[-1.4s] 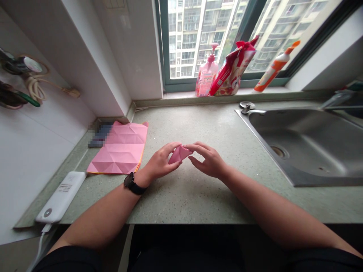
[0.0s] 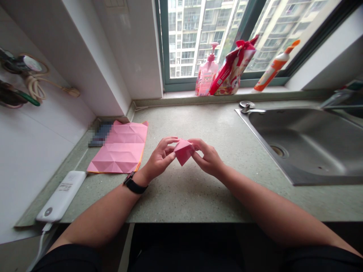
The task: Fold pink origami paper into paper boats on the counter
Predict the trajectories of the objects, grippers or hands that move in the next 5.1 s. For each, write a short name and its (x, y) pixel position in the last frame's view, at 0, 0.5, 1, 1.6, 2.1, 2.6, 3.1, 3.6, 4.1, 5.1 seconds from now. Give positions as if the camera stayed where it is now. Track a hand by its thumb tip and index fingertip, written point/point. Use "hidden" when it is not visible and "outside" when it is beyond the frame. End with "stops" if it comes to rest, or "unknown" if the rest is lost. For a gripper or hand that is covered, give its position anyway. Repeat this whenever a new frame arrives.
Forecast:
pink origami paper boat: (183, 151) (185, 149) (182, 156) (185, 154) (181, 153) (181, 159) (182, 162) (183, 156) (182, 153) (184, 152)
left hand: (177, 154)/(179, 142) (173, 150)/(178, 144) (180, 153)/(177, 154) (183, 161)/(181, 157) (180, 155)/(176, 154) (183, 160)/(183, 160) (182, 161)/(183, 160) (181, 158)/(180, 160) (181, 159)/(182, 154) (173, 148)/(171, 149)
right hand: (189, 151)/(186, 145) (195, 148)/(189, 146) (188, 157)/(184, 156) (189, 153)/(186, 154) (187, 155)/(187, 156) (187, 157)/(186, 160) (188, 157)/(187, 160) (187, 156)/(186, 158) (188, 153)/(188, 156) (194, 146)/(192, 147)

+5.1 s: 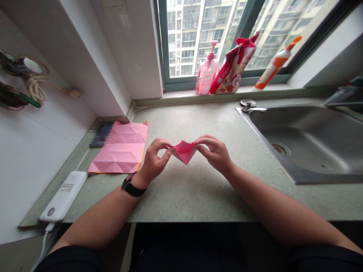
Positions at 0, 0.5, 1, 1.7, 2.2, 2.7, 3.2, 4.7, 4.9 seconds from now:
pink origami paper boat: (184, 151) (188, 138) (187, 139) (183, 146) (180, 156) (180, 159) (181, 160) stops
left hand: (173, 148)/(172, 149) (164, 142)/(164, 143) (176, 154)/(169, 137) (176, 153)/(177, 149) (178, 158)/(180, 155) (181, 162)/(182, 155) (182, 164)/(182, 152) (182, 158)/(185, 147) (182, 158)/(185, 147)
right hand: (194, 145)/(192, 146) (212, 131)/(211, 132) (207, 135)/(206, 136) (190, 148)/(192, 137) (189, 152)/(185, 145) (185, 161)/(182, 149) (185, 161)/(182, 148) (185, 167)/(182, 153) (183, 170)/(181, 152)

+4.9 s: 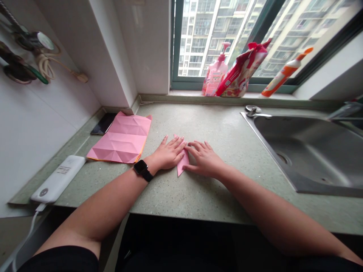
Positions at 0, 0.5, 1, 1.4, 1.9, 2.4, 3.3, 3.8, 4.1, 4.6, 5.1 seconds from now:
pink origami paper boat: (183, 159) (182, 157) (181, 155) (184, 152) (187, 149) (190, 148) (189, 147) (191, 144) (194, 144) (194, 144) (197, 139)
left hand: (182, 155)/(187, 144) (183, 154)/(185, 143) (176, 143)/(170, 131) (175, 147)/(177, 139) (181, 152)/(190, 140) (181, 147)/(185, 137) (183, 139)/(182, 145) (184, 144)/(181, 144) (184, 145)/(171, 152) stops
right hand: (182, 167)/(182, 149) (180, 166)/(183, 148) (182, 164)/(183, 148) (184, 154)/(185, 142) (183, 153)/(185, 141) (194, 149)/(189, 140) (196, 146)/(192, 150) (194, 144)/(194, 147) (197, 142)/(198, 146) (195, 144)/(197, 147) (194, 145)/(195, 149)

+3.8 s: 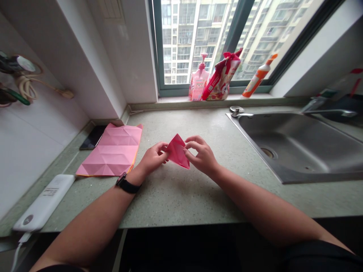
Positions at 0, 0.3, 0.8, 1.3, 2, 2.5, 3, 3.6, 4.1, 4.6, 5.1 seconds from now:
pink origami paper boat: (178, 152) (179, 152) (180, 152) (182, 146) (225, 119) (220, 127) (221, 125) (220, 124) (220, 124) (217, 125) (217, 125)
left hand: (174, 150)/(172, 150) (174, 152)/(163, 160) (174, 151)/(162, 160) (172, 150)/(163, 162) (170, 153)/(159, 160) (171, 154)/(159, 160) (171, 155)/(163, 164) (171, 156)/(166, 164) (171, 156)/(167, 165) (172, 157)/(164, 165) (169, 155)/(165, 162)
right hand: (184, 149)/(184, 152) (187, 147)/(188, 151) (185, 149)/(187, 152) (184, 150)/(186, 154) (226, 122)/(225, 124) (221, 131)/(225, 127) (223, 133)/(220, 132) (226, 131)/(224, 128) (227, 130)/(226, 128) (211, 134)/(211, 131) (200, 142)/(198, 139)

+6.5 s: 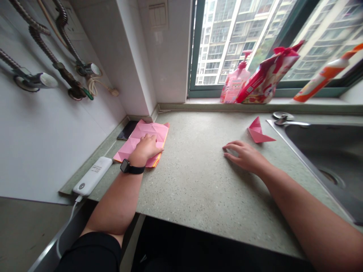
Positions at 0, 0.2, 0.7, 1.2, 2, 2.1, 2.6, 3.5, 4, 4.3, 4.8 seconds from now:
creased pink paper sheet: (143, 142) (143, 142) (144, 140) (197, 155) (205, 158) (204, 157) (205, 155) stops
left hand: (163, 150)/(157, 145) (162, 149)/(158, 146) (160, 145)/(159, 143) (197, 165)/(199, 161) (209, 187)/(219, 184) (212, 193)/(224, 188) (215, 205)/(227, 192) (215, 206)/(226, 188) (214, 206)/(225, 188) (212, 204)/(224, 188) (208, 188)/(214, 175)
right hand: (225, 154)/(222, 150) (225, 154)/(222, 151) (225, 154)/(222, 150) (229, 151)/(224, 149) (214, 156)/(207, 152) (215, 155)/(209, 151) (196, 160)/(187, 153) (188, 133)/(186, 123) (202, 143)/(199, 133) (215, 132)/(215, 123) (210, 152)/(205, 149)

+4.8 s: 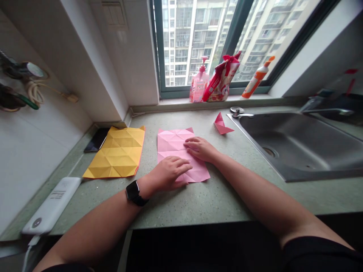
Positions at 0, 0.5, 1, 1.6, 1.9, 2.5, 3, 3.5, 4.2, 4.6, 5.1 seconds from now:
creased pink paper sheet: (179, 153) (178, 145) (178, 144) (177, 146) stops
left hand: (189, 183)/(192, 170) (175, 160)/(173, 163) (172, 157)/(166, 144) (159, 141)/(158, 145) (154, 143)/(153, 133) (171, 162)/(173, 153) (173, 162)/(180, 163) (171, 169)/(178, 165) (164, 164)/(164, 164) (177, 176)/(179, 163) (176, 175)/(179, 165)
right hand: (186, 149)/(182, 147) (198, 150)/(185, 145) (193, 149)/(191, 149) (194, 145)/(192, 147) (193, 148)/(193, 144) (192, 144)/(189, 132) (182, 157)/(179, 155) (181, 159)/(181, 153) (180, 160)/(181, 153) (180, 160)/(181, 153) (193, 158)/(190, 141)

